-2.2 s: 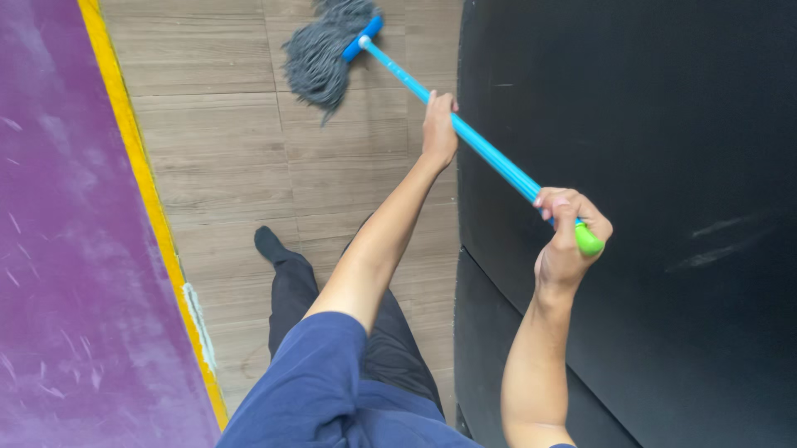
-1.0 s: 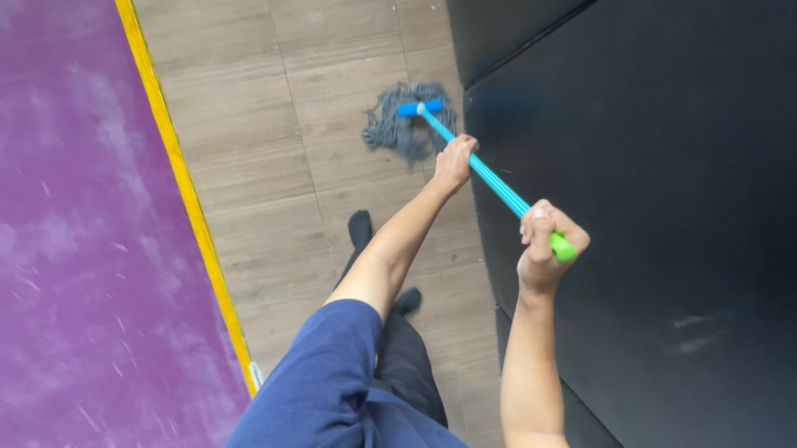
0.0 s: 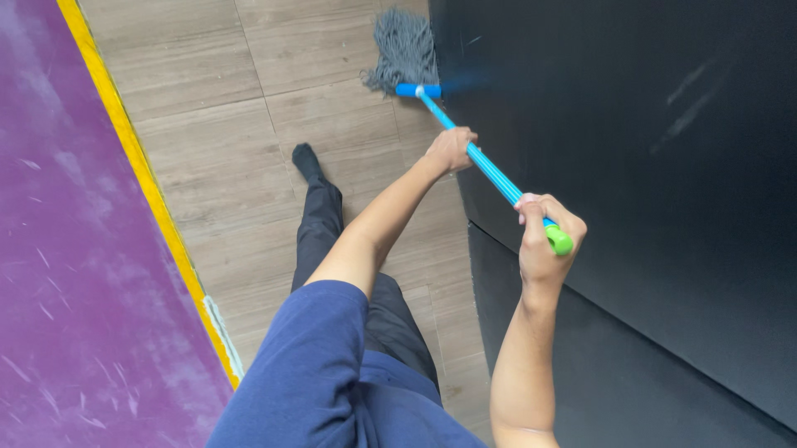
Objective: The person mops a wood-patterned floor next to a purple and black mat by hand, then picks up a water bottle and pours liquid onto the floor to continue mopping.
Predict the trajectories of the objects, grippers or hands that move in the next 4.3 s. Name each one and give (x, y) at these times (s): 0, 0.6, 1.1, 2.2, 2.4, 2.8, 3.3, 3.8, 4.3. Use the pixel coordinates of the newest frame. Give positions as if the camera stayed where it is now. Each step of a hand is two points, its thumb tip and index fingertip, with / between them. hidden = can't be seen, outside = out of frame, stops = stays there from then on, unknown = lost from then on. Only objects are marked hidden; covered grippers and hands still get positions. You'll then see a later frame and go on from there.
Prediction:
string mop with blue handle: (461, 137) (322, 169) (382, 136) (273, 15) outside (392, 44) (444, 143) (316, 190) (416, 202)
left hand: (473, 151)/(471, 144) (349, 167)/(343, 167) (407, 133)/(400, 134) (315, 59)/(286, 20) (288, 39)/outside (407, 63)/(406, 53) (461, 149)/(458, 148) (343, 192)/(338, 182) (442, 184)/(435, 185)
right hand: (531, 203)/(520, 218) (418, 237)/(412, 238) (452, 232)/(459, 247) (326, 89)/(332, 101) (300, 45)/(311, 57) (432, 109)/(436, 121) (529, 213)/(530, 231) (434, 218)/(445, 227) (496, 242)/(507, 273)

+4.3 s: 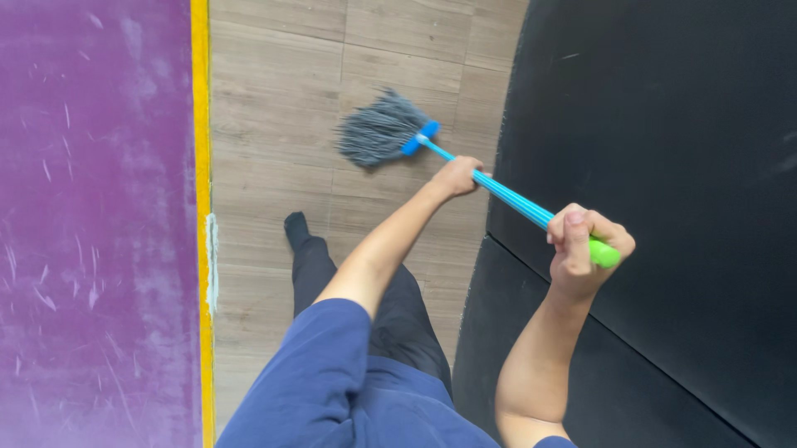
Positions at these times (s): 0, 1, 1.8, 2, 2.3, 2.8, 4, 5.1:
string mop with blue handle: (473, 174) (247, 135) (230, 161) (230, 92) (167, 15) (198, 64) (327, 228) (255, 250)
left hand: (489, 176)/(480, 176) (305, 123)/(299, 130) (287, 135)/(280, 144) (279, 83)/(263, 70) (245, 67)/(222, 16) (276, 94)/(268, 75) (360, 211)/(353, 210) (293, 225)/(285, 223)
right hand: (576, 212)/(572, 247) (283, 196)/(310, 222) (237, 257)/(260, 281) (222, 183)/(225, 195) (178, 68)/(188, 53) (171, 114)/(176, 137) (388, 335)/(396, 355) (298, 357)/(309, 366)

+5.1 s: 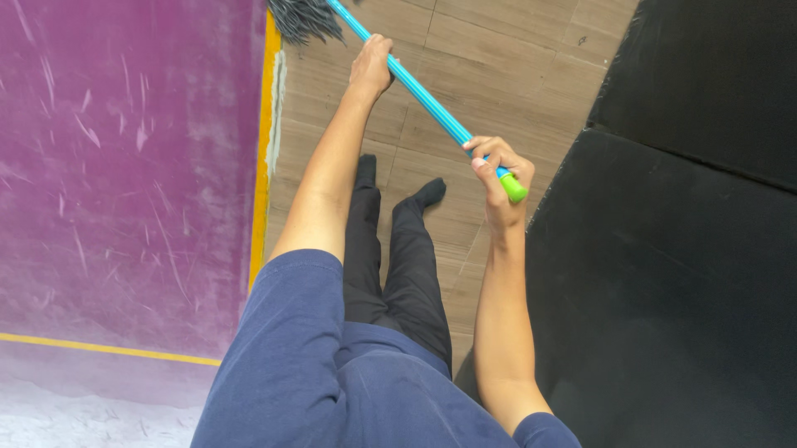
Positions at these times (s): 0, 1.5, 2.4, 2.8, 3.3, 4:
string mop with blue handle: (389, 60) (575, 170) (574, 249) (594, 217) (632, 96) outside
left hand: (403, 63)/(394, 59) (559, 153)/(568, 150) (563, 235)/(554, 230) (569, 191)/(593, 176) (587, 122)/(603, 97) outside
right hand: (480, 168)/(488, 184) (742, 334)/(711, 348) (692, 344)/(667, 363) (692, 311)/(674, 330) (617, 222)/(626, 233) (775, 64)/(794, 77)

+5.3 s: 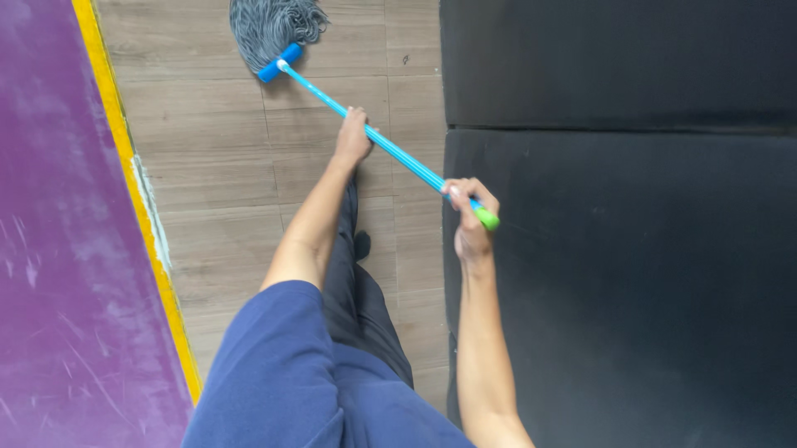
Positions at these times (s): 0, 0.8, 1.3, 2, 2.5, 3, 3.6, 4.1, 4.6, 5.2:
string mop with blue handle: (359, 124) (365, 206) (312, 216) (384, 46) (446, 79) (478, 136) (451, 42) (472, 94) (412, 213) (282, 248)
left hand: (378, 128)/(366, 122) (386, 200)/(388, 194) (331, 203)/(333, 194) (378, 69)/(378, 35) (444, 109)/(442, 95) (469, 143)/(483, 130) (427, 89)/(417, 35) (460, 115)/(468, 94) (441, 205)/(432, 202) (316, 231)/(312, 224)
right hand: (450, 191)/(458, 203) (420, 294)/(429, 307) (378, 264)/(386, 288) (403, 109)/(409, 118) (539, 121)/(532, 134) (602, 109)/(604, 150) (444, 125)/(452, 133) (524, 181)/(529, 195) (417, 284)/(431, 308) (365, 314)/(374, 321)

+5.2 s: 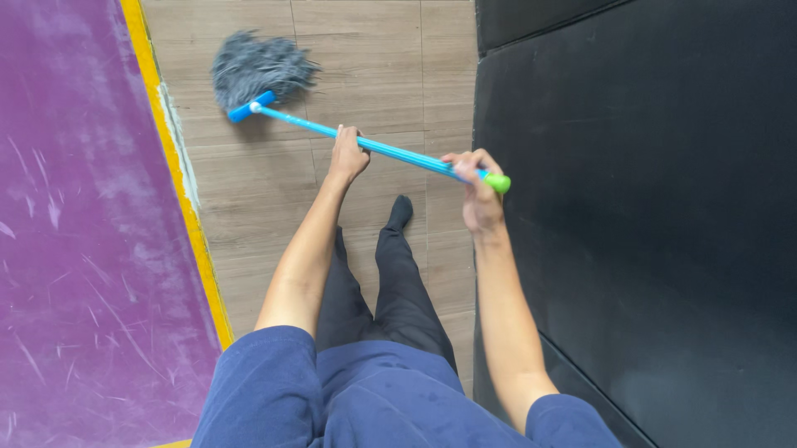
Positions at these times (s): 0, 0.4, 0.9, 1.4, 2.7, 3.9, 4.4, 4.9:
string mop with blue handle: (349, 138) (443, 124) (525, 148) (401, 167) (222, 155) (154, 57) (167, 90) (162, 55)
left hand: (366, 144)/(362, 137) (446, 133)/(446, 121) (522, 157)/(518, 155) (407, 164)/(399, 170) (281, 133)/(279, 139) (237, 50)/(229, 49) (243, 99)/(227, 100) (240, 58)/(232, 68)
right hand: (460, 169)/(469, 177) (579, 150)/(578, 174) (628, 168)/(620, 196) (525, 169)/(531, 185) (249, 215)/(271, 240) (133, 70)/(178, 100) outside outside

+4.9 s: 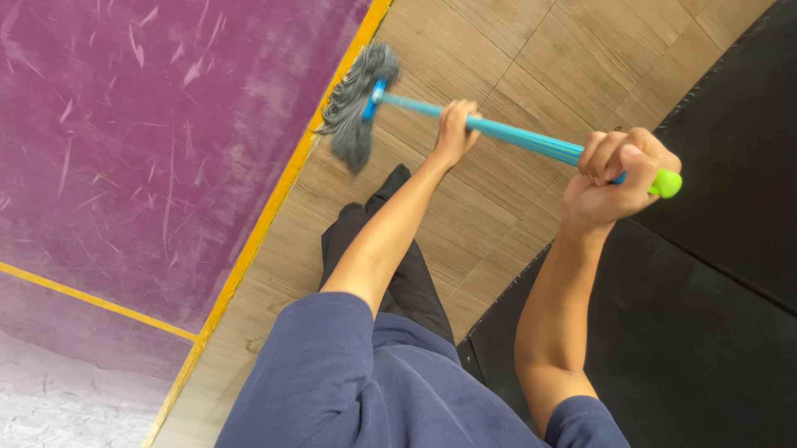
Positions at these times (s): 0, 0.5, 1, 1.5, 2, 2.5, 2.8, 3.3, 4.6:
string mop with blue handle: (467, 121) (482, 84) (360, 212) (375, 197) (350, 233) (413, 162) (467, 91) (473, 109) (417, 183)
left hand: (479, 119)/(469, 123) (499, 87)/(489, 88) (389, 193)/(380, 197) (419, 176)/(412, 175) (382, 217)/(376, 218) (439, 147)/(430, 148) (489, 86)/(480, 91) (495, 100)/(486, 102) (436, 201)/(432, 188)
right hand: (633, 144)/(623, 180) (641, 131)/(632, 168) (433, 230)/(439, 259) (421, 294)/(419, 317) (442, 246)/(434, 270) (530, 221)/(519, 246) (584, 184)/(571, 204) (561, 197)/(550, 223) (407, 305)/(398, 295)

